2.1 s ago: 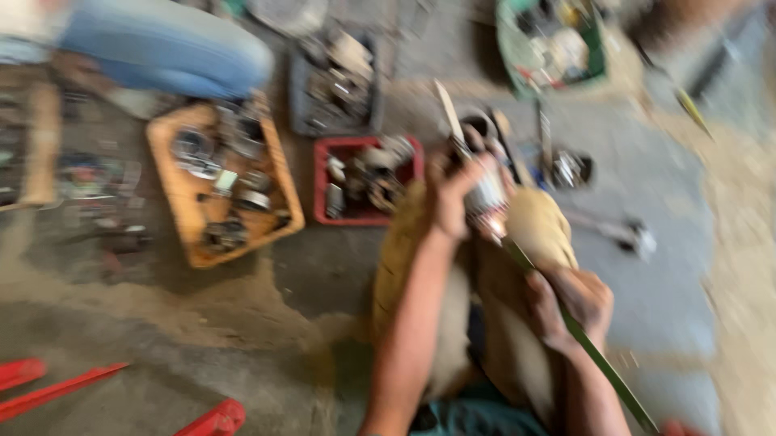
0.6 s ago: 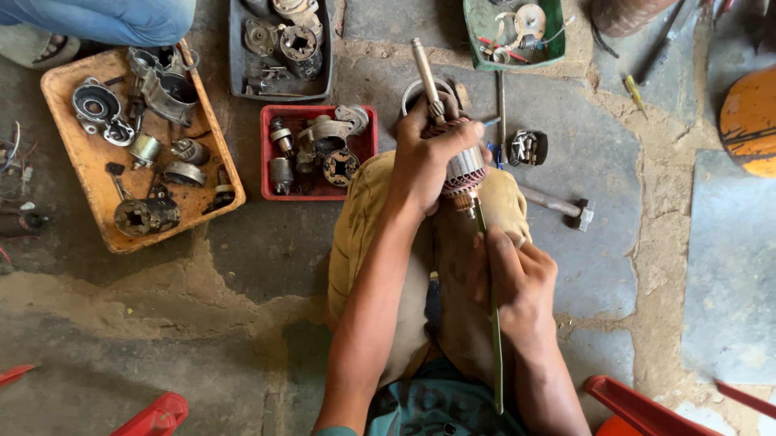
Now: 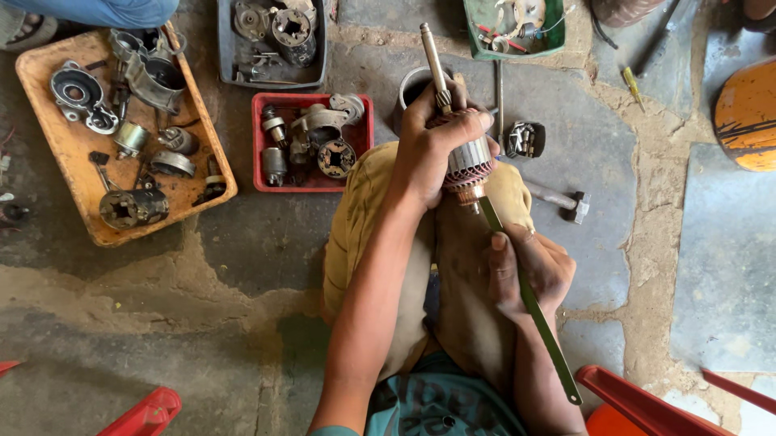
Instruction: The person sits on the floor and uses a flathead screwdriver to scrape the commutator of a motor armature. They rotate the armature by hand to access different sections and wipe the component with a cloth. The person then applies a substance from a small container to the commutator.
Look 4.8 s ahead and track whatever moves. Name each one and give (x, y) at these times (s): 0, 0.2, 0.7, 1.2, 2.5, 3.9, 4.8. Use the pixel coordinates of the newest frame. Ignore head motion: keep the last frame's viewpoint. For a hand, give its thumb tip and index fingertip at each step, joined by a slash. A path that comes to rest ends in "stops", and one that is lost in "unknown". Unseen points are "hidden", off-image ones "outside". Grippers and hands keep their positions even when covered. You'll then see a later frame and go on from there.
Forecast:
green hacksaw blade: (530, 302) (533, 302) (516, 296) stops
left hand: (482, 119)/(460, 108) (483, 116)/(462, 109) (484, 114)/(464, 109) (479, 112)/(462, 100) (466, 119)/(468, 95) (468, 122)/(439, 41) (462, 119)/(437, 43)
right hand: (501, 232)/(498, 229) (501, 231)/(498, 230) (492, 223)/(493, 216) (500, 231)/(498, 230) (484, 230)/(484, 227) stops

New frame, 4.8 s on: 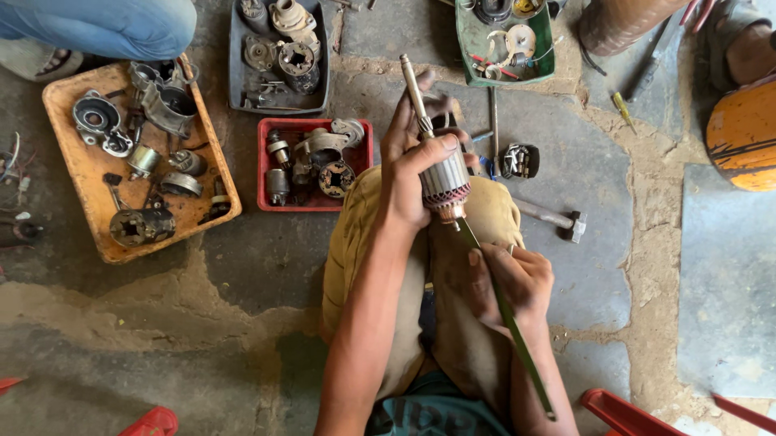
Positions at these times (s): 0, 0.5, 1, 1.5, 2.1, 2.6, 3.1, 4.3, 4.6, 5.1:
green hacksaw blade: (508, 317) (521, 322) (514, 321) (492, 316) (489, 289) (494, 302) (532, 314) (496, 340) (512, 320) (511, 324)
left hand: (451, 142)/(428, 73) (446, 145)/(430, 88) (454, 146)/(433, 89) (449, 142)/(435, 94) (442, 137)/(431, 92) (442, 138)/(433, 99) (452, 139)/(441, 108) (442, 151)/(432, 128) (438, 151)/(434, 127) (443, 131)/(439, 104)
right hand: (477, 252)/(478, 252) (481, 259)/(480, 259) (481, 257)/(480, 257) (462, 248)/(464, 246) (466, 246)/(465, 240) (467, 249)/(467, 249) (491, 248)/(490, 251) (468, 267)/(467, 263) (479, 262)/(478, 258) (474, 263)/(475, 258)

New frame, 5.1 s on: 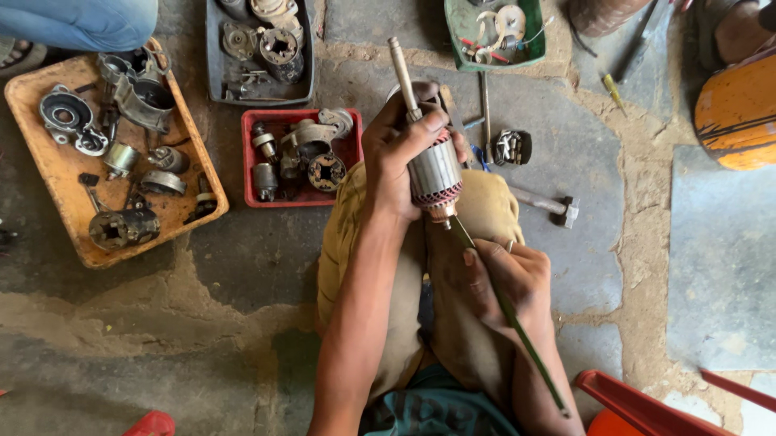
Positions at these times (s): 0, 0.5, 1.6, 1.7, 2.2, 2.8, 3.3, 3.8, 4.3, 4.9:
green hacksaw blade: (509, 315) (511, 313) (506, 313) (507, 313) (502, 304) (516, 310) (504, 313) (490, 319) (495, 318) (508, 309)
left hand: (436, 119)/(431, 91) (436, 122)/(422, 106) (436, 119)/(428, 104) (435, 120)/(426, 103) (444, 119)/(432, 107) (436, 125)/(427, 86) (449, 129)/(430, 93) (443, 131)/(430, 95) stops

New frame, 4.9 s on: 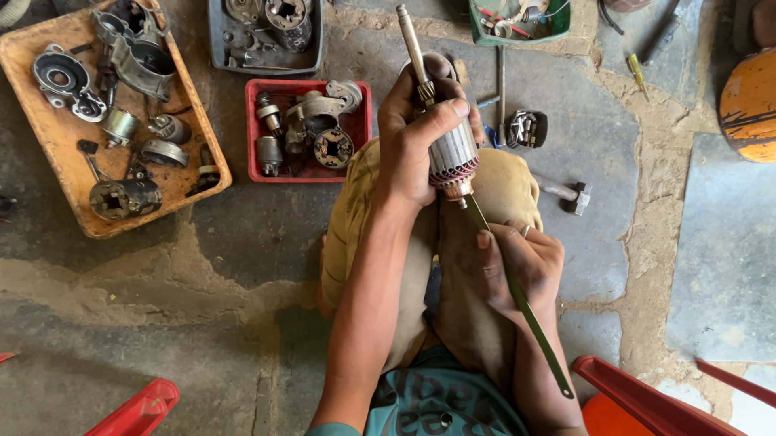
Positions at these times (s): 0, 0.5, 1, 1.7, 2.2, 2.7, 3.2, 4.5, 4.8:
motor armature: (447, 144) (447, 141) (448, 143) (446, 145) (447, 141) (450, 141) (445, 141) (424, 186) (504, 70)
green hacksaw blade: (519, 297) (510, 295) (528, 289) (518, 297) (521, 297) (520, 292) (509, 296) (619, 312) (717, 118)
left hand: (459, 106)/(448, 71) (459, 102)/(447, 72) (454, 101)/(445, 76) (453, 102)/(445, 80) (453, 99)/(445, 76) (457, 97)/(448, 77) (450, 101)/(444, 77) (403, 167)/(399, 116) outside
right hand: (484, 234)/(483, 234) (478, 223)/(475, 226) (487, 223)/(484, 224) (484, 228)/(483, 231) (485, 228)/(484, 227) (487, 227)/(486, 227) (482, 227)/(481, 229) (629, 283)/(607, 217) (666, 80)/(585, 82)

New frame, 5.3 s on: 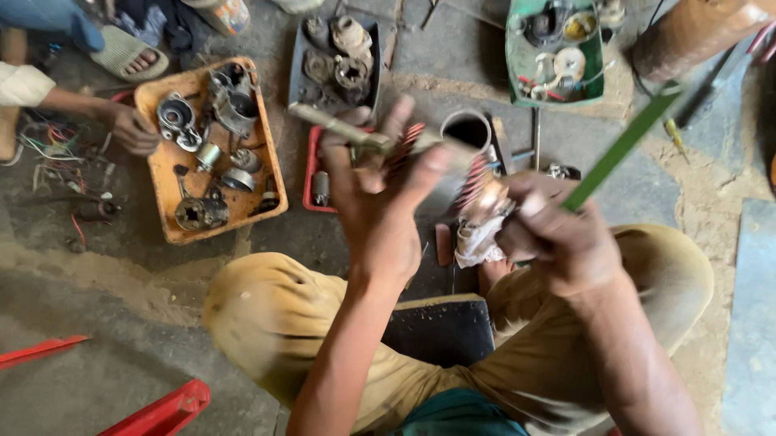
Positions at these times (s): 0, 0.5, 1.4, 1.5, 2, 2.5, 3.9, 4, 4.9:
motor armature: (434, 167) (391, 205) (389, 208) (392, 212) (392, 213) (403, 216) (368, 200) (370, 196) (406, 159)
green hacksaw blade: (612, 155) (516, 184) (494, 283) (487, 221) (492, 207) (458, 311) hidden hidden (430, 214)
pink sandpaper piece: (444, 245) hidden hidden hidden hidden hidden (456, 209) (452, 218) (461, 234)
left hand: (433, 159)/(375, 118) (389, 167)/(375, 161) (388, 174)/(359, 151) (389, 178)/(362, 153) (388, 179)/(362, 157) (401, 183)/(371, 159) (366, 161)/(336, 147) (369, 158)/(337, 143) (403, 125)/(372, 103)
right hand: (536, 189)/(491, 192) (457, 244)/(462, 211) (428, 262)/(446, 234) (431, 264)/(456, 229) (438, 272)/(458, 238) (492, 289)/(454, 275) (463, 194)/(464, 193) (474, 198)/(476, 187) (478, 214)/(482, 164)

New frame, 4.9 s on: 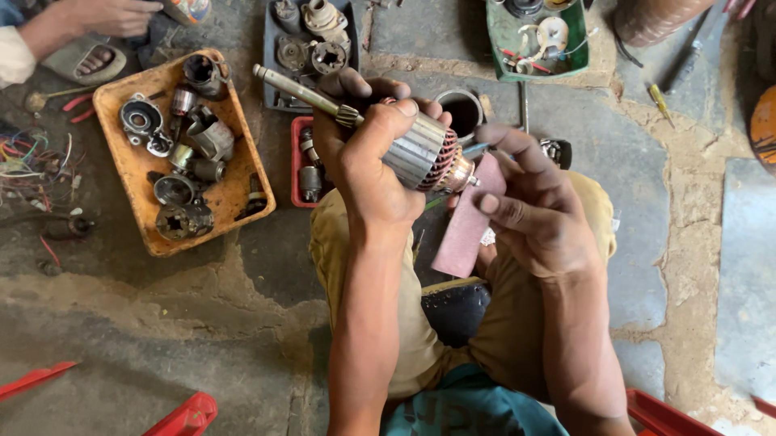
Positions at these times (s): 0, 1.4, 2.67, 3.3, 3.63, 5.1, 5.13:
motor armature: (406, 145) (424, 145) (443, 171) (432, 143) (418, 162) (453, 139) (454, 147)
pink sandpaper piece: (468, 220) (441, 202) hidden hidden hidden hidden hidden
left hand: (401, 109)/(364, 87) (440, 120)/(402, 109) (465, 171)/(450, 128) (467, 122)/(439, 85) (432, 145)/(429, 105) (484, 123)/(462, 109) (489, 138)/(466, 118)
right hand: (485, 198)/(484, 144) (468, 187)/(468, 167) (422, 220)/(414, 188) (414, 189)/(415, 180) (401, 210)/(397, 201) (439, 185)/(448, 187) (432, 197)/(438, 196)

